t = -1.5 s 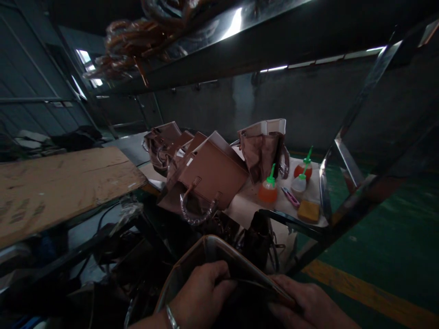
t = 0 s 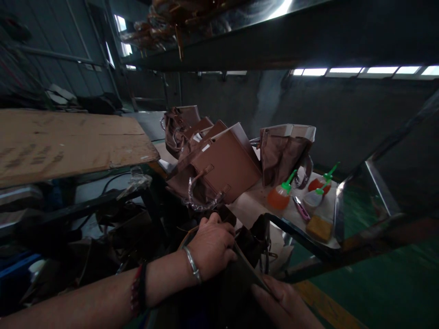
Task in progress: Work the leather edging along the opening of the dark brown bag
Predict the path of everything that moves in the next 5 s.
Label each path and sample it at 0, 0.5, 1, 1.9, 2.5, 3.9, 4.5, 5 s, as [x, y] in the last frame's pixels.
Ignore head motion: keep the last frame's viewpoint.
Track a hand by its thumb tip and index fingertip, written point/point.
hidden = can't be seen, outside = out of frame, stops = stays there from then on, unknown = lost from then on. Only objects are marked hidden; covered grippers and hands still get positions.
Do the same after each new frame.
dark brown leather bag: [232, 294] [231, 291] [232, 293] [219, 279] [219, 284] [238, 275] [236, 270] [232, 272]
left hand: [236, 258]/[231, 256] [238, 257]/[232, 255] [241, 257]/[235, 254] [224, 237]/[223, 239] [224, 239]/[225, 238] [235, 234]/[232, 230] [234, 234]/[233, 229] [224, 239]/[227, 241]
right hand: [252, 286]/[244, 294] [253, 279]/[250, 296] [255, 285]/[250, 273] [248, 264]/[245, 276] [250, 272]/[248, 278] [285, 294]/[266, 275] [251, 257]/[248, 257] [245, 245]/[241, 250]

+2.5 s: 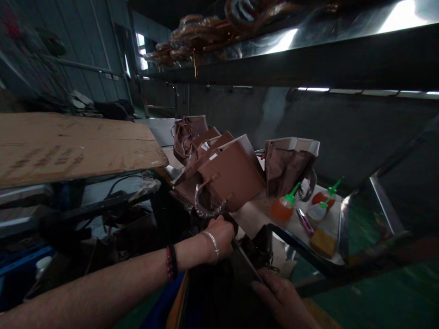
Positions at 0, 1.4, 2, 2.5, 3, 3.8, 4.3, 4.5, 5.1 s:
dark brown leather bag: [223, 291] [242, 284] [239, 278] [236, 280] [228, 278] stops
left hand: [228, 246]/[229, 246] [239, 242]/[236, 238] [238, 242]/[237, 237] [229, 246]/[231, 249] [224, 233]/[221, 235] [233, 239]/[232, 242] [220, 237]/[229, 239] [220, 237]/[226, 239] [218, 237]/[218, 239]
right hand: [254, 281]/[251, 288] [288, 305]/[269, 285] [255, 266]/[252, 266] [249, 254]/[245, 259] [245, 254]/[241, 260] [245, 252]/[241, 258] [245, 251]/[240, 256] [244, 250]/[239, 255] [243, 251]/[234, 252]

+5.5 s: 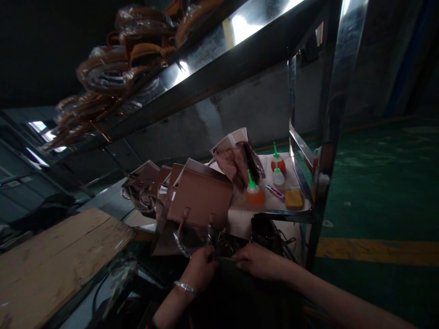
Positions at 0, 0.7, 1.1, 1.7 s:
dark brown leather bag: [240, 299] [239, 295] [235, 294] [215, 271]
left hand: [213, 266]/[214, 264] [213, 266]/[216, 262] [216, 262]/[225, 263] [212, 292]/[206, 251]
right hand: [242, 267]/[237, 275] [243, 266]/[239, 275] [237, 265]/[238, 273] [227, 257]/[222, 268]

